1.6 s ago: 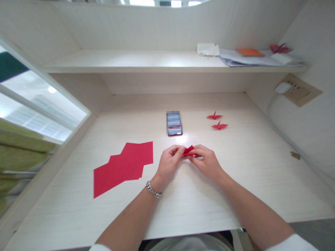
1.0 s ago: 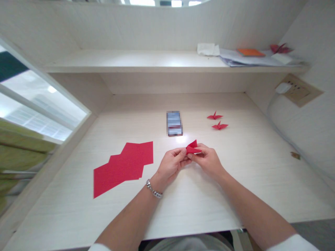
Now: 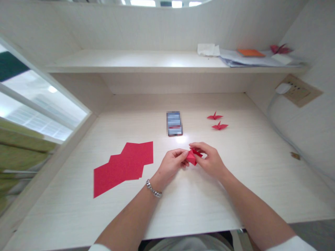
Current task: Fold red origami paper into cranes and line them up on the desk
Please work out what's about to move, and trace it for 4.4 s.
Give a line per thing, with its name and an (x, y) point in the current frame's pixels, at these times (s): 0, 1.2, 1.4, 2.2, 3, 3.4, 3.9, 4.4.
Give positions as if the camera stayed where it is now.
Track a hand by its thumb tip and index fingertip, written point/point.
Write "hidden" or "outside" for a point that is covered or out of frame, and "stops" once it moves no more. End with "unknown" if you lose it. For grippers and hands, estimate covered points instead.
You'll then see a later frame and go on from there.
partly folded red origami paper: (193, 157) (184, 155) stops
left hand: (189, 151)/(192, 156) (188, 152)/(188, 148) (189, 152)/(188, 148) (187, 154)/(189, 150) (187, 152)/(185, 147) (187, 152)/(186, 148) (190, 154)/(190, 148) (189, 153)/(190, 150)
right hand: (194, 155)/(190, 147) (190, 153)/(188, 152) stops

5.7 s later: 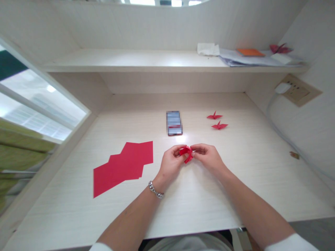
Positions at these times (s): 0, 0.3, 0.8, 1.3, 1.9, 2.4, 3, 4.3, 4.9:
partly folded red origami paper: (187, 153) (187, 153) (186, 158) (186, 159) (187, 158) (187, 154) (188, 155) (189, 160) (189, 160)
left hand: (190, 153)/(188, 147) (189, 153)/(188, 147) (191, 156)/(189, 149) (192, 159)/(190, 151) (190, 155)/(191, 150) (194, 160)/(191, 149) (193, 159)/(190, 148) (193, 162)/(193, 165) (193, 164)/(193, 167)

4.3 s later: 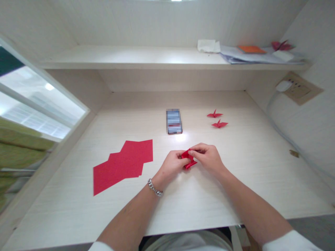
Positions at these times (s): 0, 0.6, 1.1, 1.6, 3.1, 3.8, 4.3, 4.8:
left hand: (193, 161)/(193, 163) (193, 162)/(193, 165) (189, 154)/(190, 150) (189, 151)/(189, 143) (190, 156)/(191, 152) (191, 157)/(192, 153) (190, 152)/(190, 151) (192, 156)/(190, 152)

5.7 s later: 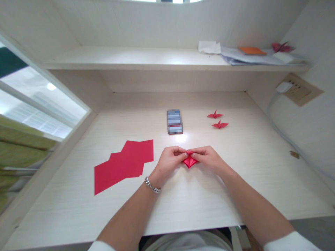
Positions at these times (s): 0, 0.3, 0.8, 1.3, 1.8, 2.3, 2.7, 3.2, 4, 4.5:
partly folded red origami paper: (189, 160) (190, 157) (189, 154) (191, 159) (191, 165) (192, 166) (192, 167) (193, 169) (193, 173) (193, 169)
left hand: (190, 154)/(189, 154) (191, 152)/(189, 149) (194, 157)/(191, 150) (192, 155)/(191, 154) (192, 155)/(191, 154) (192, 155)/(190, 156) (184, 148)/(185, 149) (190, 157)/(190, 157) (188, 152)/(186, 154) (190, 156)/(189, 158)
right hand: (191, 156)/(185, 154) (189, 154)/(187, 149) (192, 153)/(189, 148) (190, 157)/(188, 159) (189, 159)/(187, 162) (189, 162)/(188, 164) (189, 164)/(190, 167) (189, 163)/(189, 166) (188, 165)/(188, 169) (188, 162)/(188, 166)

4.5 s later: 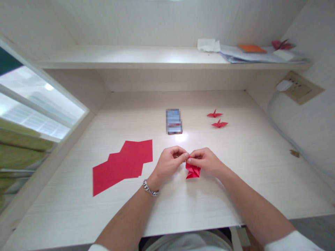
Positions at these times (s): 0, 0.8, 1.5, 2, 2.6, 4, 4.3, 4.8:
partly folded red origami paper: (193, 169) (193, 160) (188, 154) (190, 155) (189, 151) (188, 149) stops
left hand: (190, 156)/(189, 158) (189, 150)/(188, 155) (187, 152)/(186, 150) (188, 155)/(189, 153) (194, 157)/(188, 148) (188, 151)/(185, 145) (188, 151)/(188, 147) (188, 152)/(189, 146)
right hand: (188, 162)/(187, 166) (191, 153)/(189, 156) (190, 153)/(189, 147) (190, 153)/(191, 150) (192, 151)/(198, 146) (191, 151)/(189, 150) stops

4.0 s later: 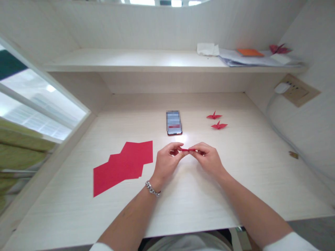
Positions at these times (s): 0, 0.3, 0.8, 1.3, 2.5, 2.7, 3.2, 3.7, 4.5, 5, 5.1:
right hand: (190, 152)/(188, 151) (190, 154)/(187, 150) (189, 154)/(187, 151) (190, 151)/(187, 153) (191, 152)/(189, 154) (191, 153)/(189, 155) (190, 152)/(189, 155) (189, 153)/(189, 155) (193, 153)/(188, 151) (192, 153)/(186, 151) (194, 149)/(189, 144)

